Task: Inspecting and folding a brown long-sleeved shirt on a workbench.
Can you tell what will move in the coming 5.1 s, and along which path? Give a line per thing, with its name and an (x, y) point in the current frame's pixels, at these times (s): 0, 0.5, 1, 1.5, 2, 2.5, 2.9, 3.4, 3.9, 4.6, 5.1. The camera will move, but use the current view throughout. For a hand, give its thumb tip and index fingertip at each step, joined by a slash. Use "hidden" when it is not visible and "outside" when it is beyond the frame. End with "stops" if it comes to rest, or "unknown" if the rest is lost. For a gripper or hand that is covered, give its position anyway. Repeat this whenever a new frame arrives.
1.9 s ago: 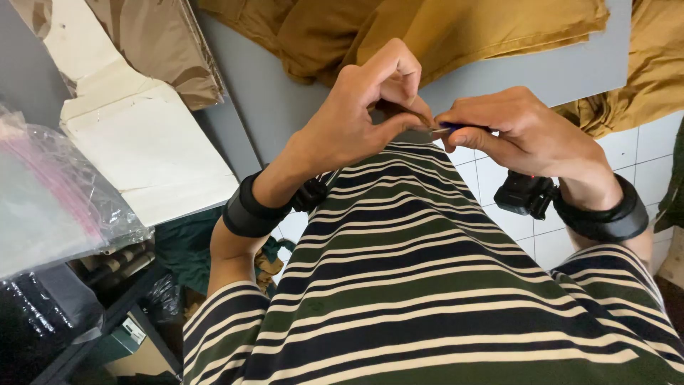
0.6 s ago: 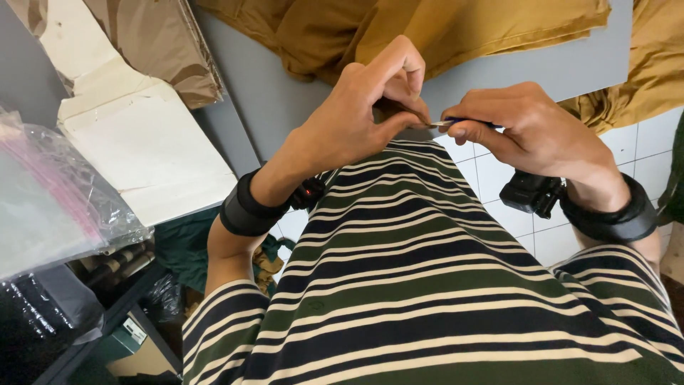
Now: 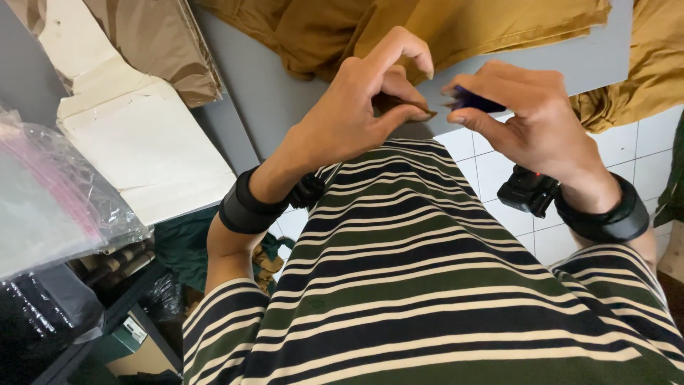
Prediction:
brown long-sleeved shirt: (417, 19) (420, 16) (431, 22) (441, 15) outside outside outside outside outside (403, 18) (362, 18)
blue thread snips: (466, 99) (450, 99) (454, 97) (484, 94) (417, 95) (466, 78) (554, 18) (599, 27) (490, 62) (542, 67) (506, 74)
left hand: (426, 112)/(416, 71) (414, 98)/(421, 42) (423, 101)/(423, 10) (427, 55)/outside outside outside outside (518, 39)/(510, 22) (514, 28)/(508, 24) (348, 102)/(342, 95) (477, 102)/(471, 74)
right hand: (450, 119)/(452, 87) (439, 114)/(445, 80) (444, 113)/(451, 79) (447, 104)/(462, 67) (367, 111)/(400, 36) (429, 97)/(428, 88) (513, 55)/(520, 49) (600, 44)/outside (457, 81)/(454, 63) (524, 75)/(535, 54) (486, 85)/(493, 75)

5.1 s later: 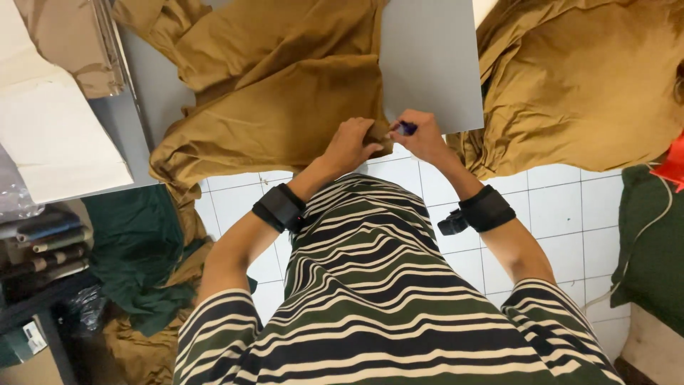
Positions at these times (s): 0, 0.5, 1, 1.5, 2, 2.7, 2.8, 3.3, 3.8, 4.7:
brown long-sleeved shirt: (278, 70) (283, 68) (281, 66) (280, 70) (284, 71) (285, 71) (287, 71) (293, 76) stops
blue thread snips: (405, 127) (439, 99) (438, 90) (445, 114) (417, 111) (409, 109) (410, 109) (424, 113) (451, 81) (414, 117)
left hand: (379, 147)/(373, 124) (371, 120)/(379, 114) (392, 120)/(393, 122) (407, 82)/(415, 87) (413, 88)/(422, 92) (418, 88)/(427, 97) (418, 88)/(426, 96) (411, 65)/(422, 61) (409, 90)/(413, 88) (399, 43)/(395, 70)
right hand: (390, 135)/(395, 127) (409, 106)/(412, 101) (407, 101)/(413, 94) (435, 116)/(419, 114) (416, 114)/(399, 117) (412, 108)/(398, 120) (412, 107)/(398, 120) (394, 131)/(395, 108) (423, 83)/(416, 68) (392, 133)/(393, 117)

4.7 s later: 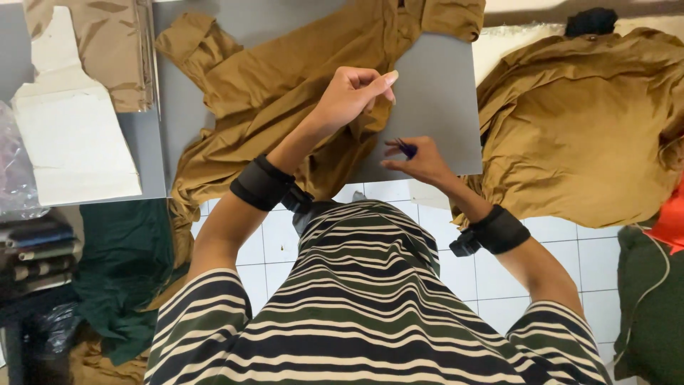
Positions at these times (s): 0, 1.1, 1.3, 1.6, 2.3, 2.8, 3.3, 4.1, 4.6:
blue thread snips: (406, 149) (419, 129) (412, 135) (394, 147) (414, 120) (400, 139) (398, 140) (386, 135) (393, 135)
left hand: (393, 77)/(390, 100) (359, 125)/(368, 127) (362, 126)/(372, 128) (366, 133)/(375, 142) (380, 141)/(390, 125) (374, 107)/(377, 112) (374, 104)/(376, 114) (378, 108)/(382, 113) (380, 129)/(382, 97)
right hand: (384, 161)/(387, 147) (391, 136)/(389, 129) (383, 142)/(387, 127) (370, 149)/(374, 122) (392, 121)/(394, 129) (395, 137)/(395, 128) (389, 139)/(393, 135) (376, 138)/(382, 128) (380, 132)/(384, 122)

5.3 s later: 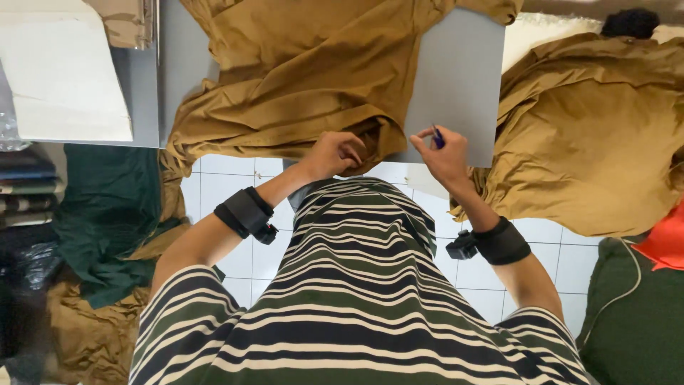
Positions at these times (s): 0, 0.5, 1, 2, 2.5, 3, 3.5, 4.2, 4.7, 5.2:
brown long-sleeved shirt: (315, 66) (322, 64) (319, 61) (321, 65) (329, 65) (331, 58) (340, 52) (346, 60) (356, 56) (353, 55)
blue thread snips: (437, 137) (405, 139) (440, 186) (406, 140) (429, 114) (454, 101) (461, 98) (465, 74) (540, 39) (420, 77)
left hand: (350, 162)/(365, 145) (362, 160)/(369, 147) (330, 118)/(331, 113) (339, 93)/(335, 97) (359, 122)/(362, 87) (372, 107)/(375, 103) (367, 78)/(368, 94) (374, 48)/(367, 56) unknown
right hand: (415, 136)/(424, 137) (399, 144)/(395, 127) (432, 194)/(435, 192) (393, 151)/(392, 124) (414, 113)/(419, 127) (441, 94)/(446, 112) (452, 93)/(448, 107) (442, 65)/(447, 90) (515, 31)/(524, 34) (407, 74)/(404, 70)

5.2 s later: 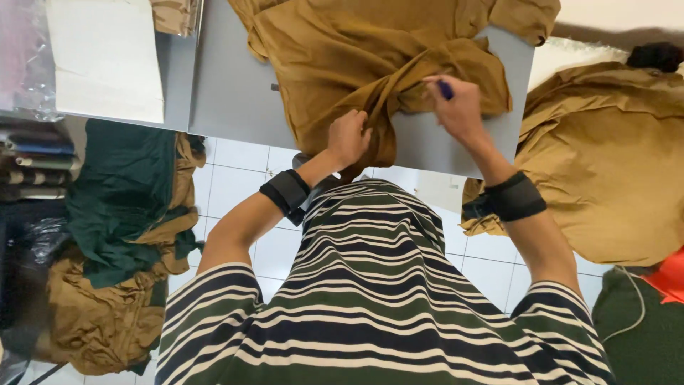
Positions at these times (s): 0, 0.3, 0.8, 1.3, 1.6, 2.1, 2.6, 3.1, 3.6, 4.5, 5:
brown long-sleeved shirt: (379, 64) (386, 65) (383, 59) (380, 57) (380, 61) (380, 76) (390, 74) (388, 90) (386, 94) (405, 106) (408, 111)
blue thread snips: (445, 90) (413, 104) (394, 98) (408, 101) (417, 172) (409, 109) (450, 118) (423, 173) (472, 126) (550, 181) (562, 186)
left hand: (373, 137)/(363, 121) (359, 121)/(361, 109) (358, 123)/(369, 104) (353, 121)/(365, 104) (350, 112)/(355, 105) (359, 158)/(356, 148) (305, 113)/(317, 93) (306, 121)/(293, 139) (313, 159)/(283, 121) (274, 143)/(280, 132) (269, 143)/(270, 139)
right hand: (432, 86)/(429, 82) (397, 111)/(395, 109) (373, 111)/(384, 103) (394, 102)/(396, 110) (404, 175)/(423, 172) (406, 114)/(408, 110) (446, 116)/(451, 114) (423, 172)/(424, 168) (458, 134)/(478, 134) (517, 172)/(536, 181) (526, 180)/(545, 186)

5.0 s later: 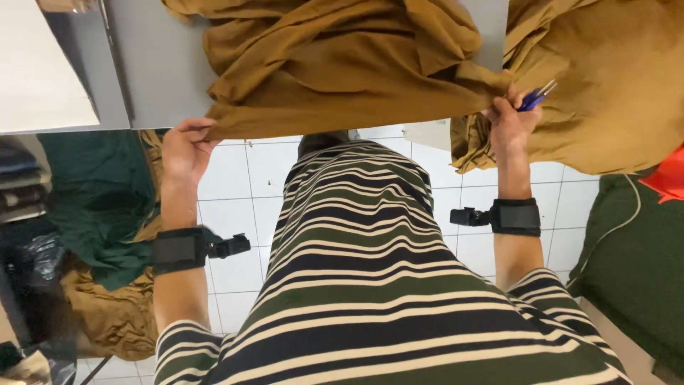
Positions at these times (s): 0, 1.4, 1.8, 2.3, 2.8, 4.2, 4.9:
brown long-sleeved shirt: (347, 53) (339, 51) (337, 51) (343, 60) (333, 62) (327, 52) (315, 42)
blue thread snips: (534, 97) (573, 31) (552, 32) (557, 35) (503, 56) (419, 51) (433, 41)
left hand: (204, 132)/(204, 127) (187, 101)/(172, 69) (192, 90)/(161, 64) (190, 84)/(159, 63) (226, 114)/(186, 113) (218, 96)/(190, 69) (215, 102)/(184, 72)
right hand: (495, 100)/(517, 102) (526, 24)/(550, 41) (514, 30)/(534, 41) (522, 26)/(541, 34) (468, 71)/(498, 70) (401, 60)/(403, 44) (412, 59)/(430, 59)

